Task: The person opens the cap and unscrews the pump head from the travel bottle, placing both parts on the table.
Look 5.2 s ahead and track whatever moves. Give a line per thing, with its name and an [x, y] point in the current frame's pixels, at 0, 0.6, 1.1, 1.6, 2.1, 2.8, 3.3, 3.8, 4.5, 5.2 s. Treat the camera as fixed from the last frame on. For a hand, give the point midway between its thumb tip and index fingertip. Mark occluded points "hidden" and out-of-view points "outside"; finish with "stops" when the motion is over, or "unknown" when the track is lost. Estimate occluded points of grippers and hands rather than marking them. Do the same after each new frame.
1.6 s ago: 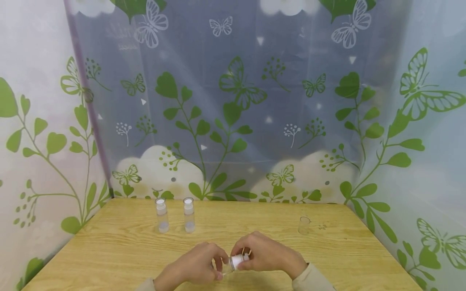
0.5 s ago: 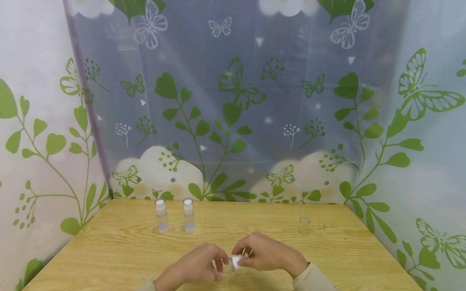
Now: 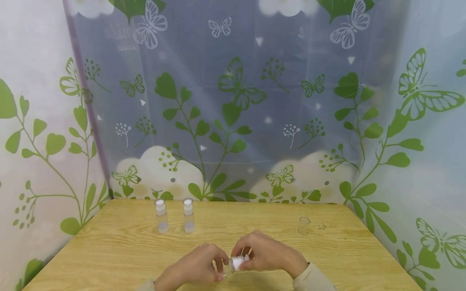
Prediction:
white pump head: [240, 262] [238, 261] [239, 261] [238, 260] [238, 260] [239, 259] [243, 255] [257, 240] [286, 227] [302, 231]
right hand: [236, 258] [234, 252] [235, 256] [233, 249] [233, 248] [235, 255] [239, 252] [251, 238] [278, 224] [294, 229]

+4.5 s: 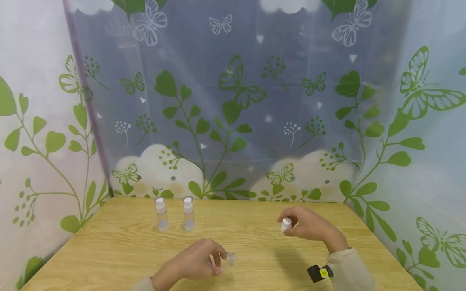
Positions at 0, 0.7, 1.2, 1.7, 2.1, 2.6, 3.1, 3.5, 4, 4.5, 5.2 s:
white pump head: [286, 226] [302, 230] [311, 238] [311, 244] [312, 245] [312, 246] [314, 248] [314, 249] [314, 249] [313, 245] [313, 245]
right hand: [278, 223] [294, 228] [303, 232] [302, 236] [302, 238] [302, 239] [303, 241] [304, 241] [303, 240] [303, 228] [288, 227]

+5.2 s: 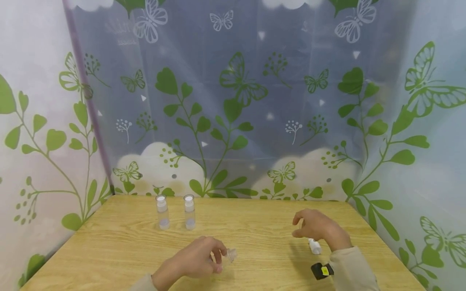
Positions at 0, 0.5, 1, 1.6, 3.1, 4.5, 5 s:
clear travel bottle body: [224, 259] [242, 255] [279, 256] [314, 260] [332, 271] [333, 266] [333, 266]
left hand: [225, 258] [243, 257] [278, 257] [313, 260] [329, 268] [264, 231] [218, 222]
right hand: [290, 226] [293, 233] [314, 239] [327, 238] [334, 238] [290, 227] [263, 240]

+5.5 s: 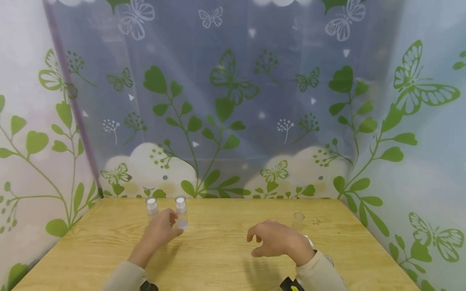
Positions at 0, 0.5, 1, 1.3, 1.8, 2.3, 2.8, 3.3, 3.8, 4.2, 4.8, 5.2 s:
clear travel bottle with white pump: [182, 214] [182, 214] [183, 214] [185, 216] [198, 230] [208, 244] [213, 251] [218, 254] [221, 256] stops
clear plastic cap: [181, 201] [180, 201] [181, 201] [184, 203] [201, 214] [215, 229] [222, 236] [229, 241] [234, 245] [235, 246] stops
left hand: [183, 221] [184, 219] [187, 218] [189, 220] [199, 236] [209, 252] [209, 257] [211, 260] [214, 263] [216, 261] [221, 258] [220, 258]
right hand: [249, 245] [246, 248] [245, 248] [245, 247] [245, 247] [244, 246] [243, 242] [236, 242] [231, 243] [230, 247] stops

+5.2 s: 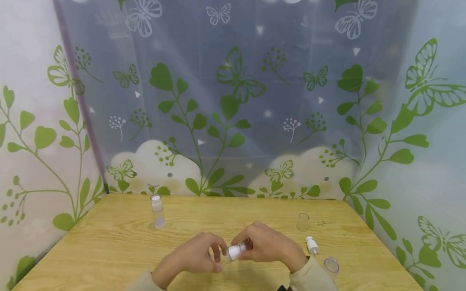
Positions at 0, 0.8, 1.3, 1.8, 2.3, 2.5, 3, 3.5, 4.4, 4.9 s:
clear travel bottle with white pump: [226, 257] [217, 251] [216, 248] [216, 249] [216, 249] [216, 249] [216, 250] [216, 251] stops
clear plastic cap: [242, 247] [247, 241] [250, 241] [265, 231] [275, 222] [277, 219] [279, 221] [278, 222] [279, 225] hidden
left hand: [224, 257] [216, 254] [214, 252] [214, 252] [215, 252] [214, 252] [213, 254] stops
right hand: [234, 247] [246, 236] [247, 237] [263, 227] [272, 220] [275, 217] [277, 217] [275, 216] [255, 211] [237, 226]

